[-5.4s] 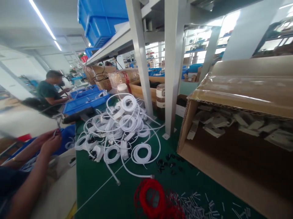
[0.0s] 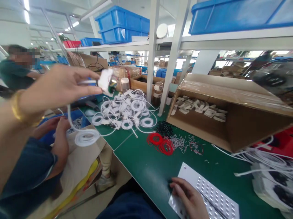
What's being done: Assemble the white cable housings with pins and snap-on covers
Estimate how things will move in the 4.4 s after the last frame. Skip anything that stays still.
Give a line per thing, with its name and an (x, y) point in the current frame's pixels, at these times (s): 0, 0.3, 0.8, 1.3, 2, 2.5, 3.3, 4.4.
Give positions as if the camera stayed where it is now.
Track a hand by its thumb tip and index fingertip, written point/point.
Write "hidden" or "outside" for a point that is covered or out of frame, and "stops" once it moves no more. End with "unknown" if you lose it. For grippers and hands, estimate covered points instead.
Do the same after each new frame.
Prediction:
white housing with green circuit board and cable: (106, 82) (148, 147) (170, 173) (170, 174) (169, 170) (171, 172) (170, 171) (170, 167)
left hand: (105, 97)/(103, 90) (145, 144)/(137, 149) (166, 166)/(164, 162) (172, 185)/(171, 162) (171, 182)/(170, 161) (169, 180)/(173, 161) (167, 180)/(172, 162) (171, 176)/(166, 154)
right hand: (176, 187)/(172, 182) (181, 170)/(173, 161) (177, 170)/(172, 168) (177, 170)/(173, 167) (171, 171)/(169, 166) (190, 159)/(188, 157) (167, 137)/(169, 139) (220, 175)/(220, 177)

